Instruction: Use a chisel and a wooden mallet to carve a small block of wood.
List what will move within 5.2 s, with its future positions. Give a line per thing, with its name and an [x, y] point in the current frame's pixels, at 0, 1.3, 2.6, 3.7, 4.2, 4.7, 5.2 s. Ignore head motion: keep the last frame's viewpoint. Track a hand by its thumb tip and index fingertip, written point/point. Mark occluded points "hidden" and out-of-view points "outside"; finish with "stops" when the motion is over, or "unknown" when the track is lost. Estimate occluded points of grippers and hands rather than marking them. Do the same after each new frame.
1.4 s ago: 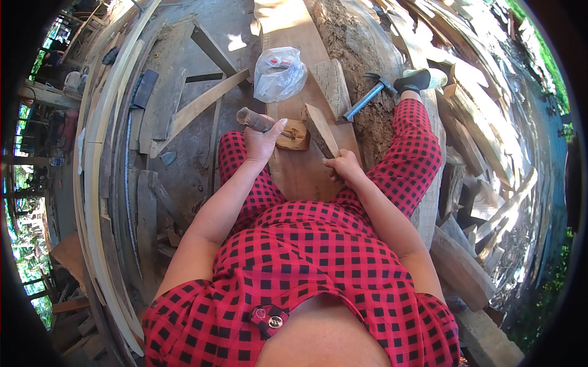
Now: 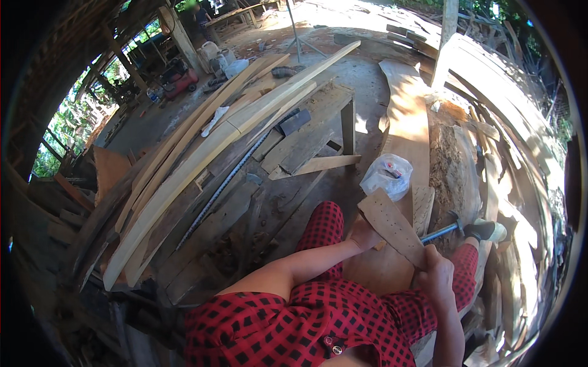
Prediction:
wooden-handled chisel: hidden [347, 205] [372, 218] [351, 209] [371, 211] [376, 211] [386, 212]
wooden paddle mallet: [395, 229] [390, 234] [405, 217] [394, 235] [393, 234] [404, 220] [416, 213]
left hand: [388, 232]/[384, 221] [363, 206]/[357, 206] [382, 227]/[377, 222] [366, 213]/[361, 211] [377, 223]/[377, 215] [381, 224]/[380, 218] [386, 227]/[382, 223]
right hand: [421, 266]/[426, 251] [382, 259]/[388, 261] [416, 259]/[428, 251] [384, 258]/[387, 262] [384, 257]/[387, 262] [396, 250]/[400, 253] [419, 257]/[433, 256]

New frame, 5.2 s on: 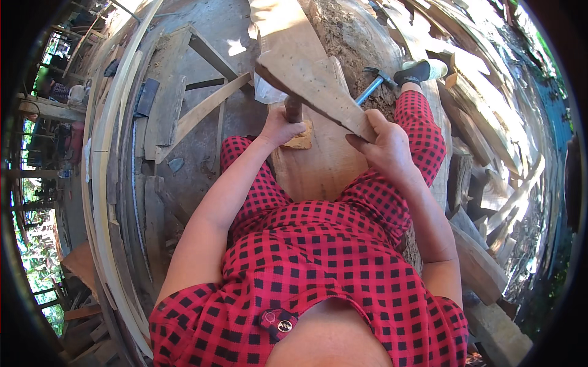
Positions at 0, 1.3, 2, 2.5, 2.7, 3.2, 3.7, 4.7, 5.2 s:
wooden-handled chisel: [293, 111] [276, 116] [260, 125] [281, 114] [284, 112] [295, 110] [299, 108] [334, 118] [254, 124]
wooden paddle mallet: [314, 95] [333, 100] [325, 126] [324, 121] [322, 93] [331, 78] [329, 85] [351, 105] [349, 106]
left hand: [303, 126]/[297, 124] [290, 129]/[287, 124] [276, 127]/[271, 121] [294, 128]/[291, 122] [297, 127]/[295, 121] [301, 129]/[299, 123] [304, 126]/[300, 123] [324, 133]/[323, 123] [271, 125]/[268, 123]
right hand: [349, 139]/[367, 130] [344, 147]/[355, 144] [331, 158]/[341, 158] [334, 153]/[344, 155] [337, 141]/[347, 139] [356, 141]/[374, 135] [352, 146]/[367, 134] [347, 143]/[352, 147] [347, 140]/[353, 144]

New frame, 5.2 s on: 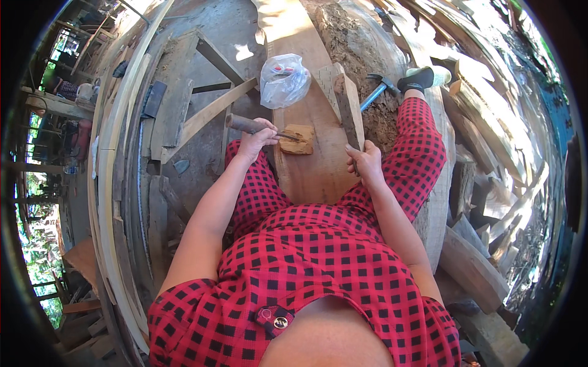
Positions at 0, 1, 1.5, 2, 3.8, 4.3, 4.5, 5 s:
wooden-handled chisel: [257, 128] [280, 124] [297, 124] [300, 123] [256, 133] [248, 132] [258, 130] [268, 128]
wooden paddle mallet: [350, 112] [338, 110] [322, 107] [337, 88] [316, 144] stops
left hand: [273, 129]/[271, 127] [292, 138]/[290, 134] [301, 140]/[296, 138] [303, 141]/[300, 136] [278, 132]/[274, 133] [266, 126]/[263, 130] [277, 131]/[273, 132] [286, 137]/[281, 137]
right hand: [348, 145]/[353, 149] [343, 149]/[351, 150] [360, 148]/[370, 134] [367, 146]/[380, 139] [327, 176]/[337, 173] [328, 174]/[337, 174] stops

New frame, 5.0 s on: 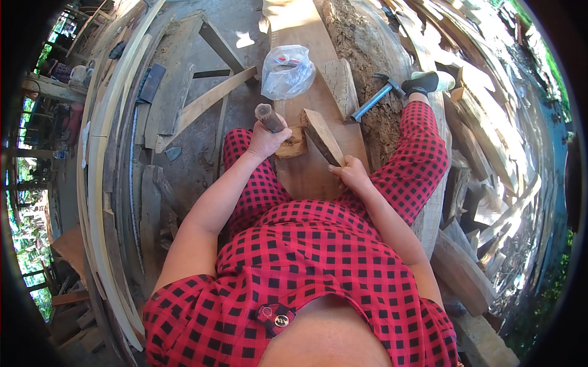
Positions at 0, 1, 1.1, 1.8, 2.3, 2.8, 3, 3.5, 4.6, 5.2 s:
wooden-handled chisel: [271, 120] [276, 125] [276, 124] [288, 118] [292, 117] [296, 116] [295, 117] [332, 111] [272, 113] [283, 115]
wooden paddle mallet: [322, 138] [320, 140] [319, 139] [326, 97] [325, 80] [333, 87] [322, 108] [378, 108] [362, 107] [329, 76]
left hand: [289, 130]/[284, 131] [292, 135]/[288, 132] [293, 134]/[288, 131] [298, 133]/[293, 134] [300, 132]/[294, 133] [302, 131]/[296, 130] [301, 131]/[294, 129] [324, 127]/[319, 116] [287, 123]/[282, 122] [293, 131]/[289, 127]
right hand: [330, 168]/[338, 170] [328, 169]/[337, 170] [329, 168]/[338, 169] [360, 150]/[375, 140] [357, 148]/[370, 132] [357, 149]/[370, 139] [351, 153]/[366, 148] [365, 140]/[368, 144] [357, 144]/[363, 150] [347, 133]/[360, 133]

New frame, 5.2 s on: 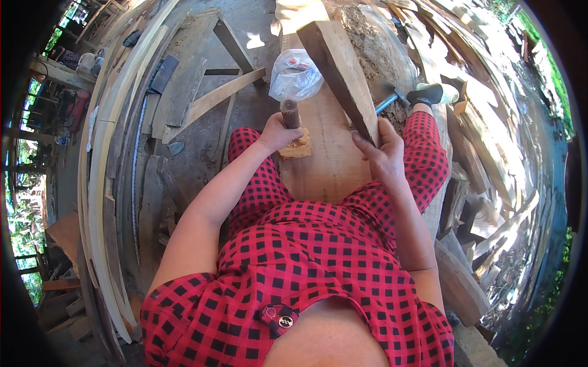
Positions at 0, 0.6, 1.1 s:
wooden-handled chisel: [291, 116] [294, 117] [295, 127]
wooden paddle mallet: [341, 81] [310, 81] [312, 115]
right hand: [354, 136]/[367, 137] [353, 145]/[369, 135] [355, 149]/[366, 135]

